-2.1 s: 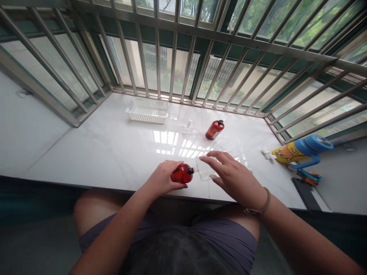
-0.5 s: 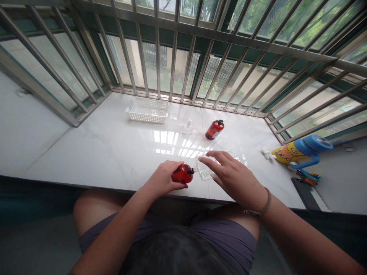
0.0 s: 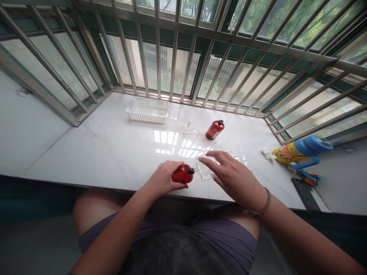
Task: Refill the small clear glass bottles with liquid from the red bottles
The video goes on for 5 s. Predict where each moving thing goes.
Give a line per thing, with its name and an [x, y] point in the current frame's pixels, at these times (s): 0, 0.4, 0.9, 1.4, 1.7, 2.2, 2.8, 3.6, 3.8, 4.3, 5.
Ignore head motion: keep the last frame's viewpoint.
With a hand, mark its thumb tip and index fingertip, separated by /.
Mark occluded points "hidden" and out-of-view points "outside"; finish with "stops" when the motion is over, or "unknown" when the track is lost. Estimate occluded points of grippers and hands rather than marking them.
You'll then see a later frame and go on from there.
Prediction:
open red bottle: [182, 174] [183, 174] [183, 174] [183, 175] [183, 174] [183, 174] [183, 173] [169, 154] [176, 155] [188, 160] [187, 160]
square clear glass bottle: [205, 169] [205, 169] [205, 169] [205, 169] [205, 169] [206, 169] [206, 168] [214, 156] [217, 156] [219, 149] [213, 147]
left hand: [186, 188]/[186, 165] [187, 189]/[186, 165] [187, 189]/[186, 165] [187, 189]/[186, 165] [187, 189]/[186, 165] [187, 189]/[186, 165] [188, 188]/[187, 164] [176, 162]/[169, 144] [184, 165]/[177, 145] [197, 173]/[190, 150] [196, 172]/[189, 150]
right hand: [218, 170]/[199, 160] [218, 170]/[199, 160] [217, 170]/[199, 161] [217, 169]/[199, 160] [217, 170]/[200, 160] [216, 169]/[200, 160] [216, 169]/[199, 159] [218, 159]/[221, 147] [226, 153]/[221, 143] [222, 148]/[221, 135] [214, 148]/[216, 131]

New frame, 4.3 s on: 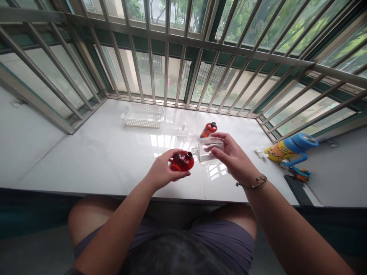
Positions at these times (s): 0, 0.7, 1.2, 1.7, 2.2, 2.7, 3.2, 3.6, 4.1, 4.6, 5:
square clear glass bottle: [209, 150] [203, 148] [202, 147] [202, 146] stops
right hand: [211, 149]/[211, 137] [204, 150]/[206, 133] [201, 150]/[204, 132] [201, 150]/[204, 131] [200, 150]/[204, 131] [199, 151]/[203, 130] [198, 152]/[201, 130] [198, 152]/[201, 130] [198, 152]/[200, 130] stops

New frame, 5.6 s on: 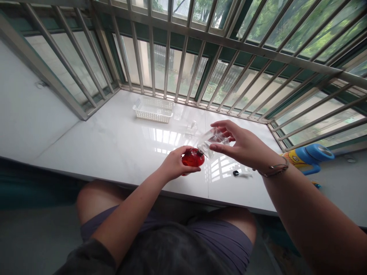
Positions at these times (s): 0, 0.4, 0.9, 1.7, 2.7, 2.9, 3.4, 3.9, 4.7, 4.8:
square clear glass bottle: [213, 141] [212, 142] [212, 140] [216, 138] [220, 136] [219, 136] [215, 139] stops
right hand: [210, 148]/[211, 128] [209, 148]/[211, 129] [212, 142]/[212, 127] [215, 136]/[213, 124] [218, 128]/[213, 126] [215, 131]/[214, 124] [211, 135]/[213, 125] stops

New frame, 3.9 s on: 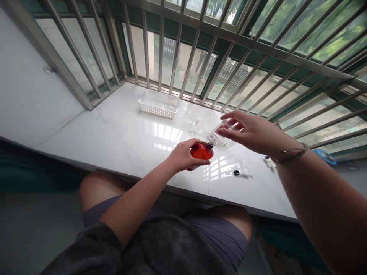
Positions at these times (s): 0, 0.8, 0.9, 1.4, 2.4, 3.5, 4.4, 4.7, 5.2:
open red bottle: [201, 152] [201, 151] [201, 151] [199, 152] [194, 157] [192, 154] [168, 137] [168, 135] [172, 132]
square clear glass bottle: [221, 134] [221, 135] [221, 135] [219, 135] [206, 143] [215, 153] [221, 165] [222, 163] [222, 159]
left hand: [210, 165]/[204, 146] [210, 164]/[204, 145] [210, 164]/[205, 145] [207, 164]/[200, 146] [201, 167]/[195, 151] [199, 163]/[193, 147] [175, 143]/[170, 127] [177, 140]/[169, 126] [182, 135]/[171, 124]
right hand: [218, 132]/[221, 122] [218, 133]/[221, 122] [218, 133]/[221, 122] [209, 139]/[213, 124] [199, 150]/[203, 135] [227, 148]/[221, 144] [218, 169]/[226, 163] [218, 167]/[228, 162] [220, 165]/[233, 159]

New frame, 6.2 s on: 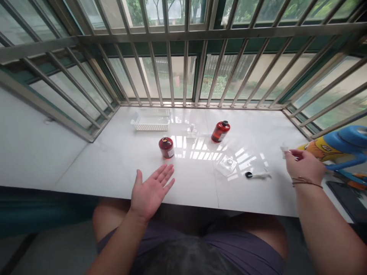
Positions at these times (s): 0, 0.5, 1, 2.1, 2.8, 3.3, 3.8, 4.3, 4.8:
white tissue: [286, 151] [188, 190] [198, 183] [187, 198] [186, 201] [183, 197] [185, 195] [185, 199] [188, 197]
left hand: [142, 167]/[167, 164] [174, 186]/[197, 188] [167, 188]/[168, 183] [185, 199]/[184, 199] [177, 205]/[174, 204] [170, 191]/[172, 186] [171, 183]/[176, 188] [178, 189]/[182, 194] [177, 191]/[178, 194]
right hand: [287, 151]/[288, 151] [190, 200]/[182, 190] [199, 181]/[199, 180] [193, 191]/[192, 188] [198, 188]/[196, 193] [194, 193]/[193, 198] [197, 189]/[196, 192] [190, 201]/[190, 198] [199, 190]/[200, 196]

